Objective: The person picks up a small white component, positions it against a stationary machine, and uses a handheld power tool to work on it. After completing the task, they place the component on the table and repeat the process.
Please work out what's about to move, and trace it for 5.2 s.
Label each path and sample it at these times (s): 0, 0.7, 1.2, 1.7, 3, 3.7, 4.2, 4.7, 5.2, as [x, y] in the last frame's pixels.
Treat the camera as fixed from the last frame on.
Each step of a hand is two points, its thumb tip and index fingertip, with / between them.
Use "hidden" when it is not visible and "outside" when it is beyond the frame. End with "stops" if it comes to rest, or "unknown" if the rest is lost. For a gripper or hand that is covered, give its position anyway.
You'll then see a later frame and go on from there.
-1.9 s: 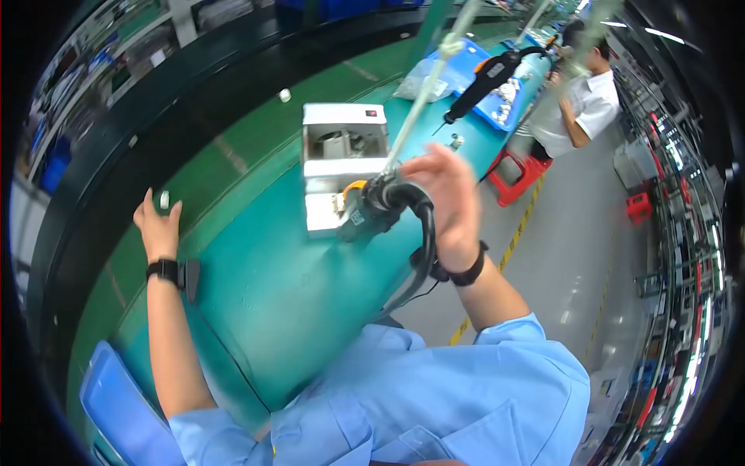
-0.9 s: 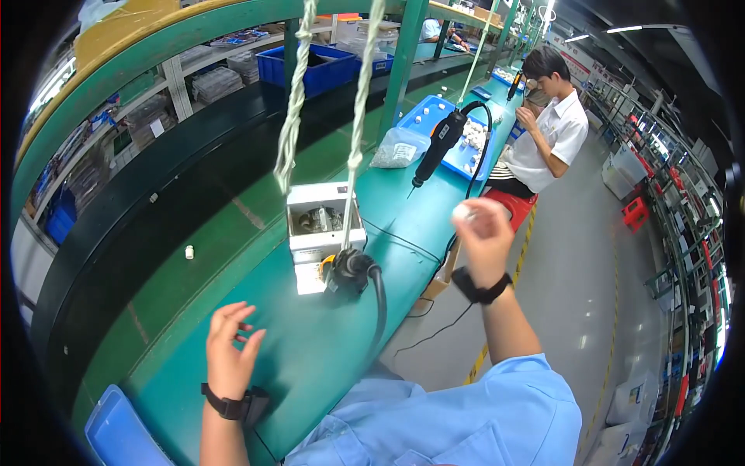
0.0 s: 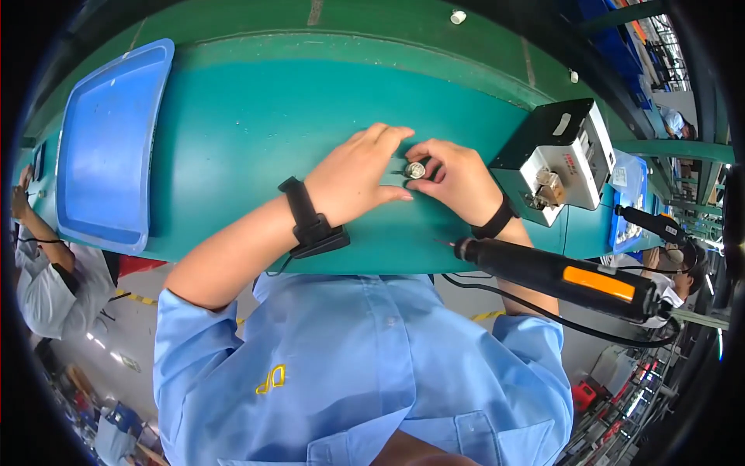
black and orange electric screwdriver: [559, 277] [594, 288] [599, 264] [622, 243] [554, 203] [572, 231] [624, 234] [623, 186] [569, 215]
small white cylindrical component: [414, 170] [416, 172] [420, 180] [422, 180] [433, 188] [433, 190] [429, 187] [426, 188] [433, 189]
left hand: [404, 195]/[409, 138] [415, 184]/[418, 170] [410, 191]/[421, 175] [411, 191]/[421, 175] [429, 200]/[435, 186] [430, 198]/[435, 189] [422, 198]/[429, 184] [421, 197]/[428, 184] [431, 200]/[435, 184]
right hand: [416, 187]/[412, 157] [599, 355]/[663, 272] [612, 275]/[620, 227] [645, 256]/[637, 221] [548, 190]/[539, 161] [587, 237]/[576, 194] [647, 251]/[638, 218] [651, 181]/[633, 168] [597, 203]/[564, 161]

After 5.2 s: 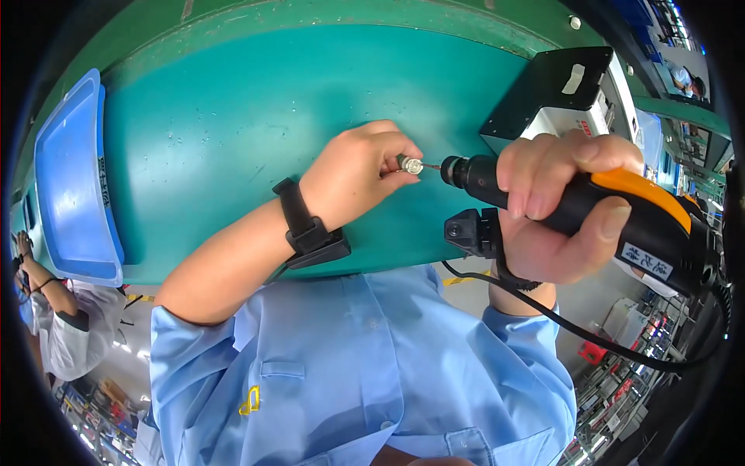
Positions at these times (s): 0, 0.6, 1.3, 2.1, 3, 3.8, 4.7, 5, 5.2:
black and orange electric screwdriver: [588, 212] [554, 188] [585, 266] [605, 250] [626, 259] [629, 235] stops
small white cylindrical component: [411, 165] [415, 168] [432, 187] [416, 178] outside outside outside hidden hidden
small white cylindrical component: hidden hidden hidden hidden [664, 243] [607, 182] [478, 235] [395, 171] [383, 172]
left hand: [410, 178]/[414, 158] [413, 181]/[413, 163] [426, 189]/[443, 172] [387, 158]/[423, 153] outside outside [388, 191]/[409, 158] [369, 203]/[386, 153] [383, 202]/[391, 150]
right hand: [635, 230]/[591, 150] [552, 161]/[522, 123] [634, 357]/[659, 280] [605, 288]/[619, 183] [571, 286]/[626, 226] [604, 179]/[615, 177] [468, 252]/[469, 230] [392, 190]/[395, 160] [410, 191]/[413, 161]

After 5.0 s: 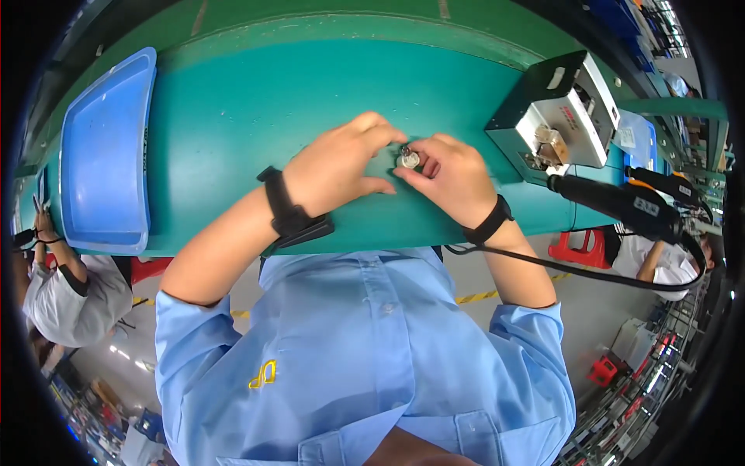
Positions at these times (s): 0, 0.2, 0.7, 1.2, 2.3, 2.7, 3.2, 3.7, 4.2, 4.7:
black and orange electric screwdriver: [617, 205] [617, 205] [619, 222] [584, 208] [640, 171] [631, 134] [620, 127] [546, 127] [517, 115] [539, 135]
small white cylindrical component: [409, 158] [399, 160] [394, 158] [406, 165] [413, 143] [412, 143] [418, 143] stops
left hand: [386, 185]/[401, 141] [399, 186]/[405, 140] [395, 177]/[398, 155] [404, 173]/[410, 158] [411, 155]/[422, 136] [410, 153]/[419, 138] [417, 154]/[421, 138] stops
right hand: [405, 179]/[408, 152] [421, 178]/[424, 151] [650, 245]/[667, 207] [613, 261]/[630, 193] [640, 216]/[637, 177] [665, 151]/[647, 128] [657, 119]/[633, 106] [617, 154]/[566, 101] [521, 110]/[509, 90] [535, 128]/[512, 95]

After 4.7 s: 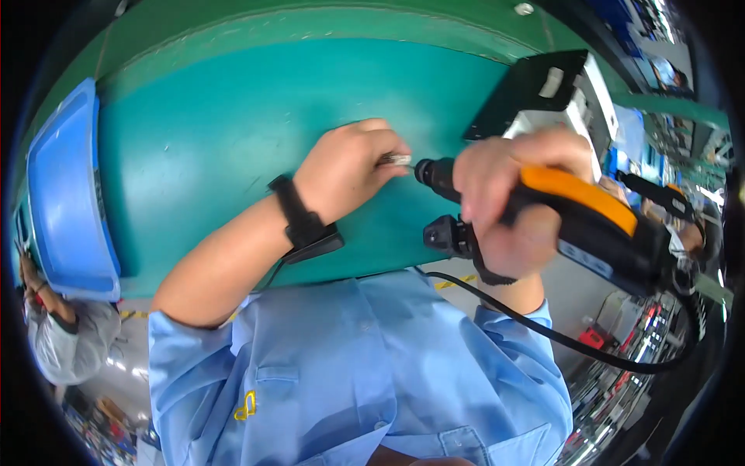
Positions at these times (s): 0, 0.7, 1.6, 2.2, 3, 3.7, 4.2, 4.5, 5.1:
black and orange electric screwdriver: [553, 216] [635, 240] [572, 191] [529, 176] [586, 271] [595, 243] [609, 226] stops
small white cylindrical component: [398, 160] [420, 161] [401, 159] [403, 163] [412, 162] outside outside stops
small white cylindrical component: hidden hidden hidden hidden hidden hidden [603, 193] [603, 193] [623, 231]
left hand: [401, 171]/[405, 157] [390, 170]/[399, 152] [401, 173]/[403, 154] [403, 175]/[404, 158] [404, 160]/[424, 142] outside outside outside [320, 35]/[325, 8]
right hand: [552, 215]/[523, 146] [661, 242]/[651, 207] [619, 186]/[553, 124] [523, 151]/[493, 114] [587, 330]/[601, 243] [589, 261]/[613, 190] [637, 238]/[638, 233] [591, 182]/[607, 176] [613, 220]/[618, 218]

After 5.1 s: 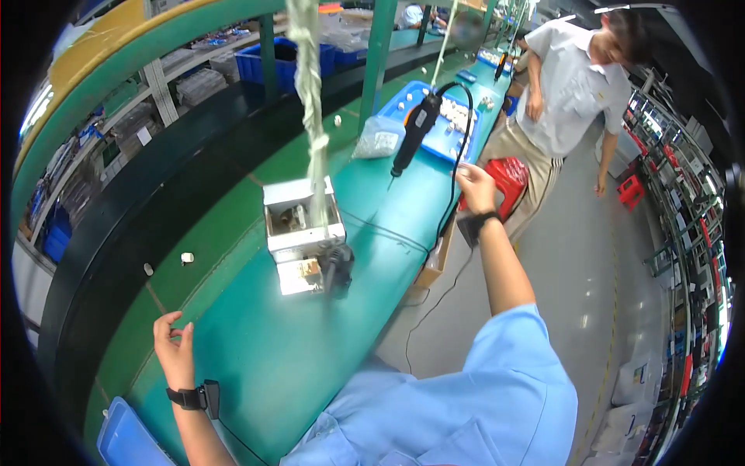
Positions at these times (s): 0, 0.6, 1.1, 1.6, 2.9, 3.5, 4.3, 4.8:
black and orange electric screwdriver: [335, 266] [335, 266] [335, 266] [328, 264] [286, 336] [290, 324] [260, 274] [252, 309]
small white cylindrical component: [461, 170] [355, 271] [248, 366] [248, 366] [276, 357] [278, 352] [278, 351] [281, 345]
left hand: [188, 327]/[178, 314] [227, 361]/[215, 346] [205, 368]/[183, 351] unknown
right hand: [452, 176]/[455, 167] [271, 386]/[257, 378] [268, 390]/[240, 370] [404, 264]/[384, 203] [331, 337]/[308, 289] [335, 319]/[318, 283] [313, 239]/[290, 238] [290, 245]/[268, 252]

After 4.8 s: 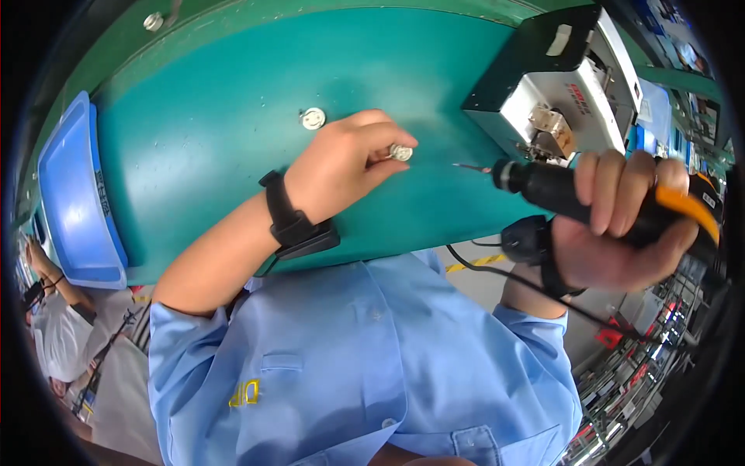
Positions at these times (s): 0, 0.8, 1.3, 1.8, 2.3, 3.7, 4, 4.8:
black and orange electric screwdriver: [605, 204] [414, 196] [440, 200] [675, 243] [686, 172] [502, 190] [623, 400] [655, 273]
small white cylindrical component: [400, 151] [402, 151] [404, 151] [393, 150] [393, 151] [401, 149] [394, 134] outside
small white cylindrical component: [153, 21] [153, 21] [153, 21] [153, 21] [153, 21] [153, 21] [153, 21] outside
left hand: [395, 165]/[403, 145] [398, 163]/[412, 145] [402, 165]/[414, 147] [395, 164]/[400, 143] [397, 166]/[399, 146] [406, 163]/[405, 145] [384, 133]/[387, 112] outside
right hand: [693, 225]/[665, 159] [560, 227]/[506, 131] [552, 249]/[511, 132] [694, 290]/[696, 220] [707, 189]/[682, 141] [471, 140]/[466, 99] [669, 365]/[688, 286] [647, 290]/[644, 235]

